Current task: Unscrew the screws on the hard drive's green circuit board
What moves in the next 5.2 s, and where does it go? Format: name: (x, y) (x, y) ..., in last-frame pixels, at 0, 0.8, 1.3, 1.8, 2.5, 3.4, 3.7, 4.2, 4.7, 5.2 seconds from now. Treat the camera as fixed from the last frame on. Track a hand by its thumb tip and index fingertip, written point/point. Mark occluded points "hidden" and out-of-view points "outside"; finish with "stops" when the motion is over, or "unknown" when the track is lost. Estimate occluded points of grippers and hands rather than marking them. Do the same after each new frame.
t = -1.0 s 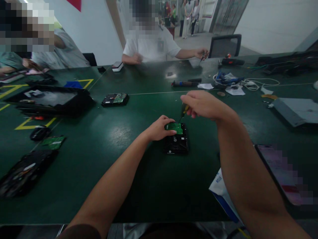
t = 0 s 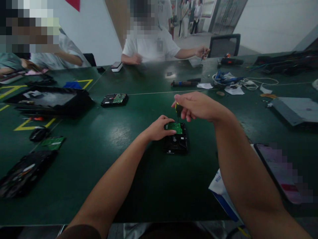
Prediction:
right hand: (173, 96)/(174, 109) (174, 97)/(176, 109) (174, 98)/(175, 111) (178, 100)/(184, 108) (179, 98)/(186, 108) (176, 97)/(177, 110) (173, 99)/(179, 110) (172, 99)/(175, 111) (180, 98)/(182, 107) (176, 97)/(182, 106)

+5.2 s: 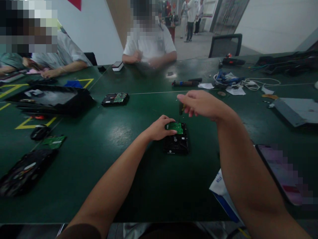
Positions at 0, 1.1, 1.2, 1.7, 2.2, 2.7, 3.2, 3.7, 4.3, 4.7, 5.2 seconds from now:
right hand: (177, 97)/(183, 106) (174, 97)/(176, 111) (173, 97)/(175, 111) (178, 99)/(178, 111) (180, 100)/(186, 108) (176, 99)/(181, 108) (173, 98)/(174, 110) (177, 100)/(178, 111) (179, 101)/(183, 109) (175, 99)/(176, 110) (174, 99)/(174, 110)

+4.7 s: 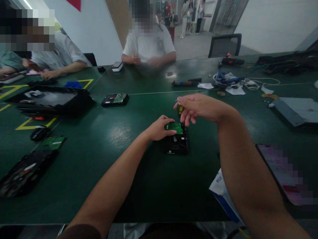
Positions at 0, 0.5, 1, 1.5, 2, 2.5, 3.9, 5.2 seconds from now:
right hand: (174, 99)/(175, 110) (174, 99)/(173, 110) (180, 101)/(182, 106) (176, 98)/(183, 106) (174, 95)/(176, 108) (176, 97)/(177, 110) (176, 98)/(176, 107) (176, 93)/(175, 102)

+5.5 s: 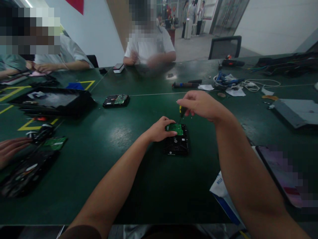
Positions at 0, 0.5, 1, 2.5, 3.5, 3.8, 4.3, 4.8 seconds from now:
yellow and black screwdriver: (182, 112) (183, 106) (183, 106) (195, 114) (191, 116) (193, 115) stops
left hand: (176, 133)/(176, 122) (177, 133)/(177, 122) (176, 133)/(176, 122) (176, 134)/(176, 122) (176, 135)/(176, 122) (176, 135)/(176, 120) (169, 123)/(168, 118) (162, 126)/(164, 123)
right hand: (176, 102)/(181, 106) (175, 110)/(175, 107) (176, 109)/(177, 107) (195, 116)/(195, 114) (192, 118)/(192, 117) stops

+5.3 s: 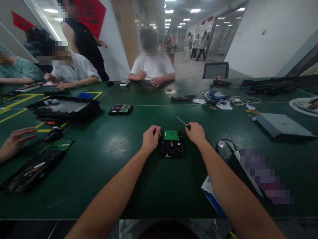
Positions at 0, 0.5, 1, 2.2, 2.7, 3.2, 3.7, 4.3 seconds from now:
yellow and black screwdriver: (187, 125) (186, 126) (186, 126) (186, 125) (181, 121) (186, 124) (181, 128) (171, 136)
left hand: (160, 128)/(161, 130) (159, 124)/(160, 135) (161, 127)/(154, 137) (158, 139)/(157, 127) (158, 148)/(157, 125) (162, 154)/(155, 122) (167, 148)/(154, 122) (165, 144)/(158, 132)
right hand: (186, 127)/(188, 126) (186, 127)/(187, 127) (187, 129)/(188, 128) (181, 127)/(181, 128) (176, 127)/(177, 127) (179, 125)/(180, 126) (178, 128)/(178, 129) (172, 137)/(170, 136)

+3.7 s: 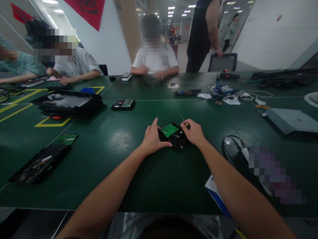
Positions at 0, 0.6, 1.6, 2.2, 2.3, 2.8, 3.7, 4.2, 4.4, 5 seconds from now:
yellow and black screwdriver: (186, 123) (174, 132) (177, 130) (179, 129) (180, 129) (190, 126) (189, 121) stops
left hand: (171, 144)/(157, 117) (169, 140)/(162, 128) (171, 142)/(164, 132) (172, 142)/(164, 132) (172, 142)/(165, 132) (171, 141)/(165, 127) (170, 144)/(167, 124) (169, 143)/(169, 125) (171, 145)/(169, 127) (171, 146)/(170, 129)
right hand: (182, 124)/(182, 125) (176, 133)/(174, 132) (176, 132)/(176, 133) (179, 130)/(178, 130) (180, 130)/(179, 129) (189, 127)/(192, 128) (189, 124)/(188, 121) stops

